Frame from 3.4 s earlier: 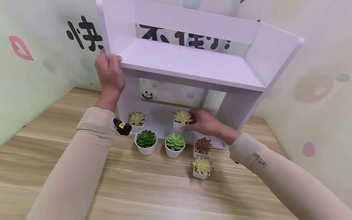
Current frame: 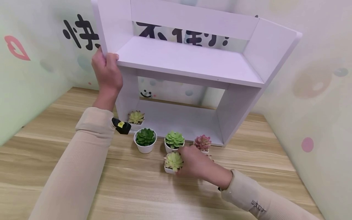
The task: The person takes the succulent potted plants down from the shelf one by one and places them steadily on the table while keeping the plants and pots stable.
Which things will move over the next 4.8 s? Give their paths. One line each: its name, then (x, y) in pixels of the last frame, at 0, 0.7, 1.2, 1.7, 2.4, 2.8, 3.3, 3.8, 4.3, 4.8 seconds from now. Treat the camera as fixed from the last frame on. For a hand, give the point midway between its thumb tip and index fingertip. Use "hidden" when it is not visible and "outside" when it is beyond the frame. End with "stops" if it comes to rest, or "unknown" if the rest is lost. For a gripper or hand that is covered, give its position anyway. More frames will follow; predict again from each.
pale yellow-green succulent in square white pot: (136, 120) (136, 120) (136, 120) (136, 120) (136, 120) (134, 120) (136, 118) (138, 114) (138, 112) (141, 117)
right hand: (177, 167) (177, 159) (166, 129) (155, 114) (144, 115) (138, 122) (140, 121) (142, 119) (144, 118) (147, 124)

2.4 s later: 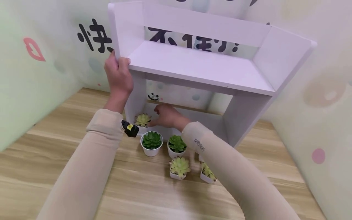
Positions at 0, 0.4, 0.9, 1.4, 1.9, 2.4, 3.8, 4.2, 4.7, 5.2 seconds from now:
pale yellow-green succulent in square white pot: (143, 122) (142, 122) (144, 121) (147, 117) (148, 115) (151, 119) (145, 156) (143, 163) (142, 166) (144, 167)
right hand: (151, 118) (145, 124) (147, 123) (150, 122) (152, 121) (156, 127) (150, 160) (148, 166) (148, 170) (148, 170)

